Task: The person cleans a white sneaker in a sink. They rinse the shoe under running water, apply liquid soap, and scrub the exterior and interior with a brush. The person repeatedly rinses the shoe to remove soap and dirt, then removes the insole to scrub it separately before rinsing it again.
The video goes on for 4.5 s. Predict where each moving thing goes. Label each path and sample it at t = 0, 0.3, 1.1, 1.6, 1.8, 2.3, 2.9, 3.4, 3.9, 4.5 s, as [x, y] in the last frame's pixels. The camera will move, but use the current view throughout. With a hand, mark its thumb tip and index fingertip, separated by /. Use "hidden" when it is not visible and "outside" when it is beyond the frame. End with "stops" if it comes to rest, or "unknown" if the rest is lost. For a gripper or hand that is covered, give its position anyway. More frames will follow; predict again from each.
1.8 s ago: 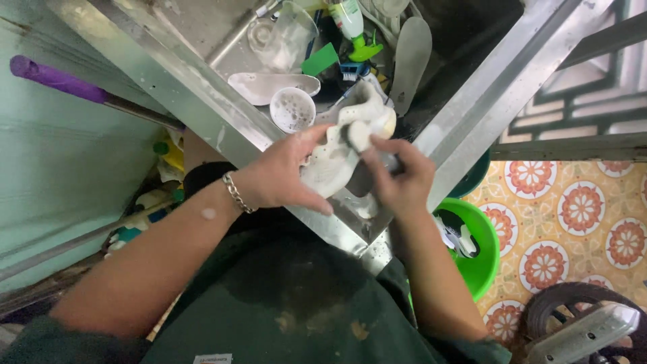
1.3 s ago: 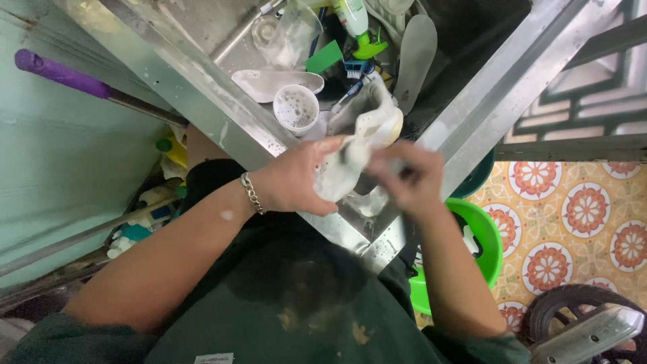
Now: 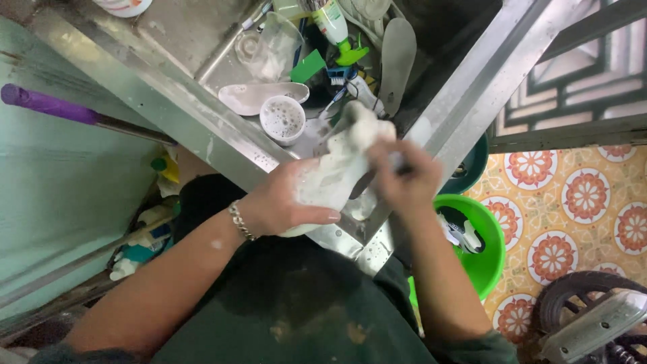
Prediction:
white sneaker: [339, 167] [332, 184] [342, 198] [341, 200] [341, 196] [339, 199] [346, 195] [318, 133] stops
white-handled scrub brush: [386, 144] [404, 146] [404, 157] [390, 163] [381, 173] [364, 182] [411, 145] [384, 186] [368, 192] [359, 204]
left hand: [343, 218]/[339, 185] [332, 222]/[326, 199] [351, 215]/[355, 175] [361, 215]/[363, 180] [361, 214]/[358, 179] [363, 215]/[362, 180] [358, 223]/[354, 180] [337, 209]/[342, 186] [343, 203]/[341, 186] [345, 210]/[347, 186]
right hand: [368, 154]/[373, 151] [398, 162]/[403, 163] [388, 167]/[394, 157] [381, 174]/[381, 172] [384, 177]/[389, 170] [382, 180]/[380, 181] [409, 153]/[410, 153] [385, 192]/[393, 182] [363, 195]/[373, 191] [366, 195]/[373, 193]

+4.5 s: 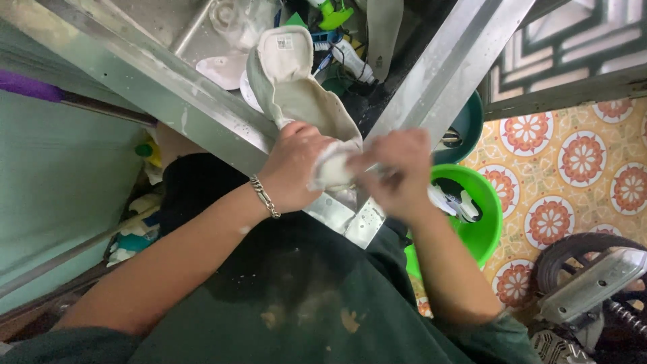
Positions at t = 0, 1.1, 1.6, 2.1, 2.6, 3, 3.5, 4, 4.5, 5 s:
white sneaker: [303, 104] [301, 107] [301, 104] [301, 107] [300, 108] [332, 147] [333, 144] [333, 144] [349, 91] [325, 61]
white-handled scrub brush: [346, 168] [364, 143] [355, 153] [340, 170] [335, 184] [373, 163] [357, 160] [363, 155] [377, 121] [373, 90]
left hand: [335, 180]/[335, 155] [338, 180]/[331, 160] [337, 182]/[331, 161] [339, 183]/[334, 154] [336, 177]/[339, 156] [319, 202]/[317, 170] [336, 206]/[336, 170] [343, 204]/[336, 190] [333, 186]/[330, 190] [273, 88]/[321, 88]
right hand: [352, 157]/[361, 156] [355, 146]/[364, 145] [351, 150]/[359, 150] [353, 156]/[357, 158] [352, 169]/[356, 167] [382, 160]/[387, 151] [351, 165]/[361, 166] [355, 169]/[367, 163] [345, 156]/[362, 126] [350, 129]/[342, 99]

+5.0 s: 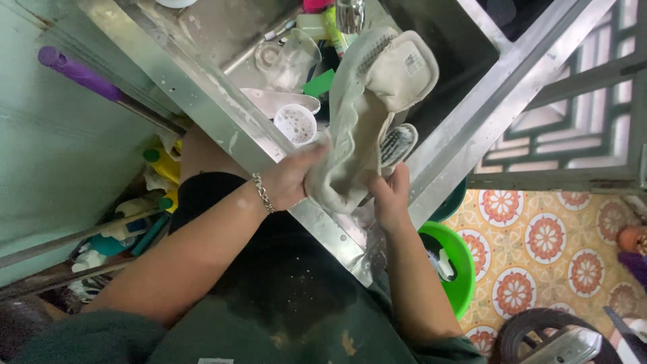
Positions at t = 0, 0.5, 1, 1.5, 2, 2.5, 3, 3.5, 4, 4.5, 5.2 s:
white sneaker: [364, 116] [357, 46] [292, 26] [353, 92] [371, 111] [375, 120] [376, 117] [377, 127] [382, 118] [376, 114] [384, 111]
white-handled scrub brush: [397, 147] [348, 141] [358, 143] [370, 146] [370, 164] [366, 177] [370, 177] [381, 179] [369, 186] [373, 176] [375, 169]
left hand: [322, 130]/[356, 137] [311, 104]/[311, 47] [291, 84]/[261, 47] [343, 125]/[333, 112] [356, 136]/[353, 115] [362, 150]/[360, 122] [361, 149]/[359, 119] [355, 155]/[355, 120] [365, 148]/[360, 111] [362, 145]/[357, 113] [364, 138]/[357, 107]
right hand: [371, 175]/[369, 149] [358, 161]/[356, 141] [304, 134]/[309, 127] [365, 147]/[377, 151] [359, 162]/[376, 166] [357, 172]/[370, 175] [368, 176]/[378, 179] [370, 178]/[387, 187] [370, 166]/[362, 184] [365, 171]/[371, 176] [379, 149]/[374, 172]

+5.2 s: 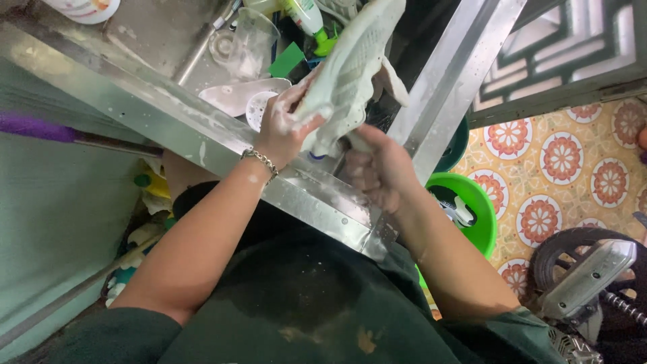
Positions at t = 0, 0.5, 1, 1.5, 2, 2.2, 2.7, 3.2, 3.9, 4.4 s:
white sneaker: [352, 76] [329, 61] [338, 77] [349, 69] [339, 81] [335, 84] [339, 74] [342, 73] [326, 87] [320, 62]
white-handled scrub brush: [357, 143] [357, 110] hidden hidden hidden [345, 23] [345, 23] [345, 23] [345, 23] hidden
left hand: [338, 111]/[323, 78] [319, 95]/[316, 73] [317, 83]/[329, 90] outside outside outside outside outside/[317, 8] [324, 76]/[304, 64] [310, 58]/[298, 34]
right hand: [356, 119]/[357, 145] [360, 123]/[362, 118] [370, 41]/[344, 51] [344, 41]/[362, 31] [330, 52]/[342, 42] [319, 56]/[333, 44] [332, 44]/[345, 38] [324, 52]/[349, 33] [328, 71]/[332, 60] [329, 56]/[321, 27]

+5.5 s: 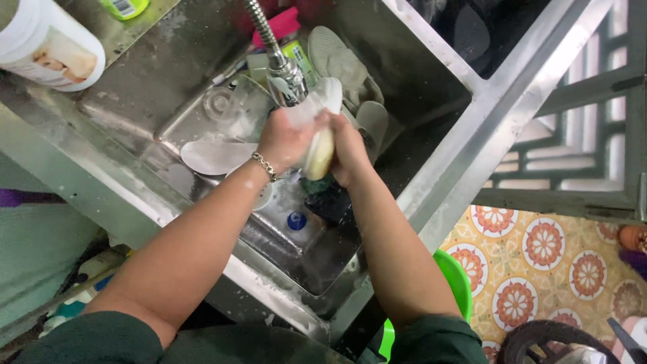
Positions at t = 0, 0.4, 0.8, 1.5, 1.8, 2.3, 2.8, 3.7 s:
white sneaker: [319, 129] [317, 132] [320, 137] [324, 136] [325, 137] [327, 135] [337, 120] [339, 112]
left hand: [328, 119]/[316, 119] [336, 116]/[314, 127] [333, 111]/[312, 123] [342, 113]/[323, 125] [334, 108]/[315, 121] [334, 108]/[317, 124] [346, 123]/[329, 134] [343, 85]/[311, 97]
right hand: [321, 107]/[327, 110] [318, 113]/[316, 114] [322, 114]/[317, 126] [326, 112]/[325, 127] [319, 111]/[331, 122] [314, 129]/[353, 103] [341, 110]/[357, 97] [333, 102]/[356, 83]

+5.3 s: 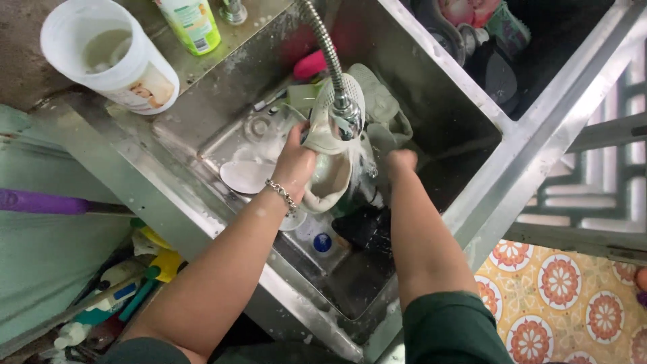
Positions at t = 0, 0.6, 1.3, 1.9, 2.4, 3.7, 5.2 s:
white sneaker: [332, 147] [279, 116] [292, 137] [301, 134] [302, 128] [338, 162] [337, 153]
gray-white insole: [384, 147] [355, 161] [348, 197] [351, 156] [391, 135] [343, 195] [340, 189]
left hand: [322, 138]/[312, 119] [270, 121]/[252, 110] [285, 127]/[265, 123] [293, 129]/[277, 115] [295, 127]/[275, 111] [318, 169]/[322, 136] [316, 163]/[316, 121]
right hand: [403, 166]/[401, 164] [359, 168]/[361, 145] [351, 211]/[357, 192] [350, 166]/[362, 138] [382, 145]/[410, 128] [337, 183]/[331, 162] [353, 160]/[380, 138]

